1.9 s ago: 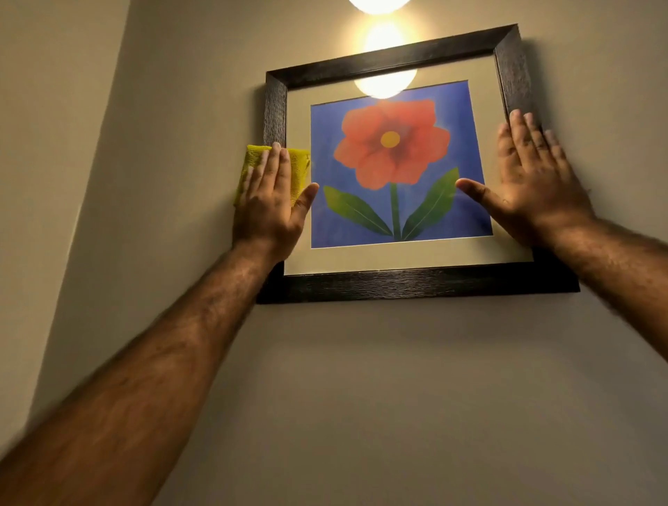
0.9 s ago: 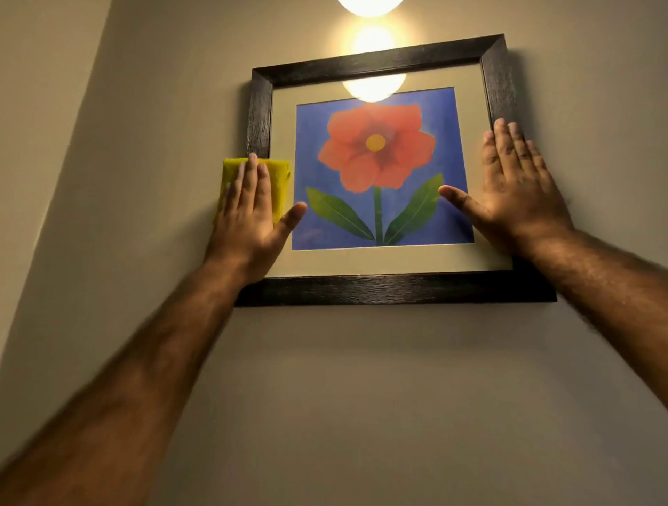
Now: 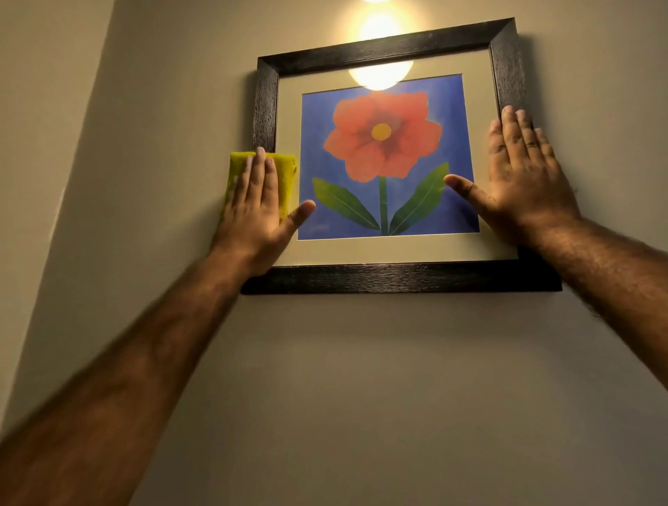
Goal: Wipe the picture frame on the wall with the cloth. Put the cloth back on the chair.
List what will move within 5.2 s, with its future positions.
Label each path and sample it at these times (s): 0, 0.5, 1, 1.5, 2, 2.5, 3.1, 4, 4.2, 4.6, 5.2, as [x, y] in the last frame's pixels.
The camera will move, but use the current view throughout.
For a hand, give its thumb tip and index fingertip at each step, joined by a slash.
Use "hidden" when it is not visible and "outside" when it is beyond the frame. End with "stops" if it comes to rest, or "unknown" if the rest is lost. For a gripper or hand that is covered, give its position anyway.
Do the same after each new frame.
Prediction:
folded yellow cloth: [261, 184] [265, 140] [265, 132] [265, 210] [254, 211] [240, 224] [23, 406] hidden hidden hidden hidden
left hand: [309, 213]/[267, 165] [306, 157]/[269, 120] [309, 154]/[270, 118] [257, 198]/[267, 173] [257, 193]/[246, 168] [230, 208]/[216, 195] outside unknown
right hand: [453, 175]/[505, 117] [454, 176]/[506, 117] [453, 176]/[505, 117] [453, 177]/[505, 120] [454, 177]/[507, 120] [327, 229]/[352, 178] [49, 409]/[88, 399] unknown

